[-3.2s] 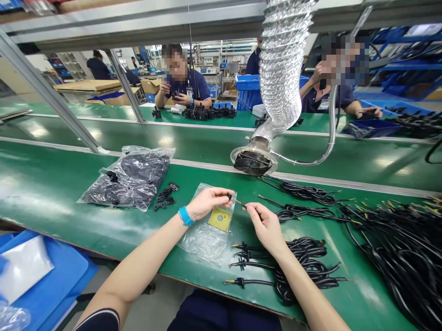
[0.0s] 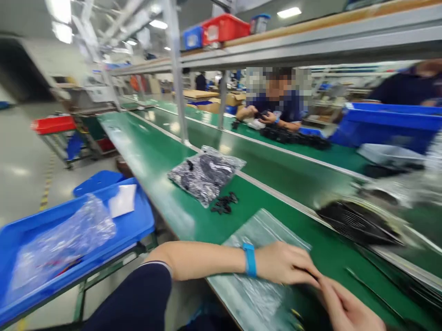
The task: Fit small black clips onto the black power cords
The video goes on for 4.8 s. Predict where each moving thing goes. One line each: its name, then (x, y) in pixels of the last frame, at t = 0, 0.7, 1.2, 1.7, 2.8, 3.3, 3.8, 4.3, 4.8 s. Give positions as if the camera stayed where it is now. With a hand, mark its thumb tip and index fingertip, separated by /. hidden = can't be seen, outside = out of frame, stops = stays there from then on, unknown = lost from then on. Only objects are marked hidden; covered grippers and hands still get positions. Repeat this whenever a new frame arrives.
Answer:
small black clip: hidden (321, 279) (327, 287) (328, 281) outside hidden hidden hidden hidden
left hand: (320, 287)/(323, 286) (329, 286)/(326, 283) (330, 292)/(329, 293) (329, 287)/(328, 286) (319, 314)/(315, 300) unknown

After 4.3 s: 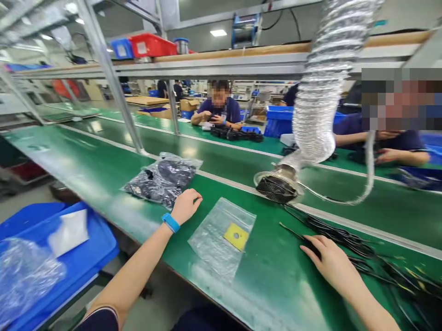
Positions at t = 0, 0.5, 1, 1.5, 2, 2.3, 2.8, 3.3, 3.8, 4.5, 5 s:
coiled black power cord: (351, 262) (314, 262) (293, 254) (299, 252) (304, 249) (303, 248) (299, 249) (261, 243) (293, 239) (299, 239) (289, 264)
small black clip: hidden hidden hidden (241, 213) (249, 224) (248, 224) (252, 232) (255, 229) (256, 237) (257, 238) (245, 260)
left hand: (201, 197)/(202, 199) (199, 196)/(198, 199) (217, 188)/(219, 187) (243, 209)/(245, 210) (250, 221)/(254, 221) (250, 221)/(254, 221) (253, 233)/(258, 227) (253, 230)/(260, 222) (253, 237)/(265, 230) (253, 237)/(266, 224) (208, 190)/(204, 190)
right hand: (300, 243)/(300, 239) (269, 245)/(267, 240) (248, 238)/(242, 237) (258, 235)/(252, 233) (263, 233)/(255, 235) (262, 233)/(254, 235) (258, 235)/(253, 235) (256, 237)/(255, 233) (258, 238)/(253, 246) (260, 238)/(255, 244) (270, 240)/(269, 243)

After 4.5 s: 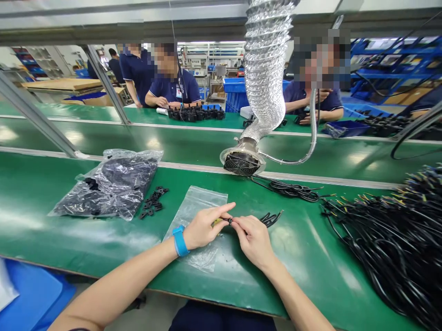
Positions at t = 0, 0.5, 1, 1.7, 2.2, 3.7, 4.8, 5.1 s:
coiled black power cord: (266, 222) (274, 258) stops
coiled black power cord: hidden (291, 191) (289, 190) (264, 205) stops
small black clip: (230, 221) (222, 248) stops
small black clip: hidden hidden hidden hidden (216, 203) (219, 208) (224, 211) (229, 217)
left hand: (226, 221)/(236, 204) (174, 184)/(170, 184) (164, 191)/(166, 192) (197, 188)/(198, 189) (215, 202)/(218, 199) (218, 206)/(222, 203) (220, 210)/(224, 194) (223, 218)/(230, 198)
right hand: (233, 220)/(229, 227) (242, 218)/(242, 220) (262, 188)/(261, 192) (224, 220)/(220, 227) (234, 212)/(229, 215) (230, 214)/(226, 218) (230, 213)/(225, 217) (229, 215)/(226, 225)

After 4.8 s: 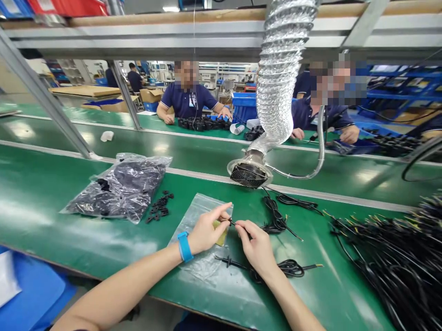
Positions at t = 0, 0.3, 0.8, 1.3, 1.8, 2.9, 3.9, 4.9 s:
coiled black power cord: (274, 218) (273, 217) (276, 221) (283, 261) (312, 274) stops
coiled black power cord: (296, 202) (296, 202) (296, 202) (304, 203) (293, 205) (277, 238) (280, 238) (288, 239)
small black clip: (229, 222) (233, 227) (234, 229) (238, 265) (243, 242) stops
left hand: (227, 220)/(232, 204) (230, 228)/(238, 208) (230, 228)/(239, 215) (240, 265)/(242, 270) (184, 193)/(182, 195) (195, 194)/(198, 193) (222, 210)/(226, 206) (226, 220)/(228, 214)
right hand: (237, 223)/(231, 228) (236, 226)/(232, 236) (237, 227)/(234, 240) (268, 198)/(270, 199) (273, 202)/(268, 202) (235, 234)/(235, 243) (238, 216)/(237, 226) (239, 219)/(236, 227)

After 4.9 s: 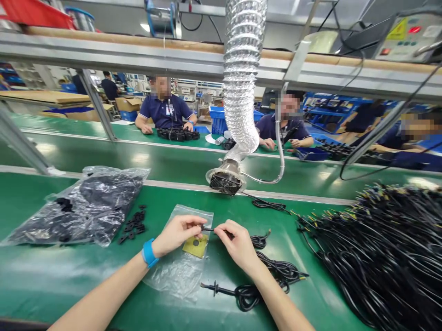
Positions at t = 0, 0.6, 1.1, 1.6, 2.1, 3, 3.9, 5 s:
coiled black power cord: (258, 241) (255, 250) (252, 247) (250, 244) (233, 238) (280, 255) hidden hidden
coiled black power cord: (269, 205) (269, 205) (269, 205) (269, 205) (269, 205) (269, 205) (269, 205) (241, 230)
small black clip: (202, 227) (208, 231) (210, 234) (211, 233) (205, 224) (226, 241) (226, 241) hidden
left hand: (204, 229)/(207, 223) (207, 233)/(210, 220) (206, 236)/(216, 220) (207, 235)/(216, 218) (203, 226)/(204, 216) (206, 230)/(211, 231) (190, 219)/(188, 223) (152, 187)/(151, 171)
right hand: (216, 227)/(215, 235) (215, 229)/(211, 234) (211, 229)/(212, 244) (211, 227)/(213, 246) (214, 252)/(217, 230) (242, 260)/(243, 250) (243, 202)/(244, 194) (207, 231)/(206, 234)

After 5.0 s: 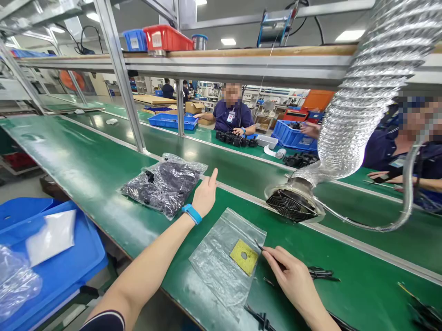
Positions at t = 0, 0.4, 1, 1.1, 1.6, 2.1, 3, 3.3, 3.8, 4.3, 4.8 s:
coiled black power cord: (318, 273) (315, 272) (314, 276) (315, 276) (328, 276) (328, 275) (331, 279) (333, 280) (333, 281) (329, 280) (334, 280)
small black clip: hidden hidden hidden hidden (256, 230) (260, 237) (263, 234) (265, 238) (266, 241) (268, 250) (268, 246)
left hand: (214, 183)/(216, 169) (221, 198)/(224, 198) (219, 201)/(222, 202) (220, 201)/(223, 201) (261, 229)/(262, 225) (265, 235)/(265, 232) (265, 233)/(267, 230) (270, 237)/(271, 232) (274, 242)/(272, 238) (267, 250)/(274, 239) (266, 247)/(270, 235)
right hand: (266, 251)/(259, 252) (263, 250)/(257, 253) (260, 257)/(254, 262) (260, 257)/(256, 265) (276, 249)/(264, 250) (277, 247)/(267, 250) (276, 251)/(266, 252) (277, 251)/(266, 254) (273, 252)/(264, 258) (271, 255)/(268, 269) (277, 253)/(268, 256)

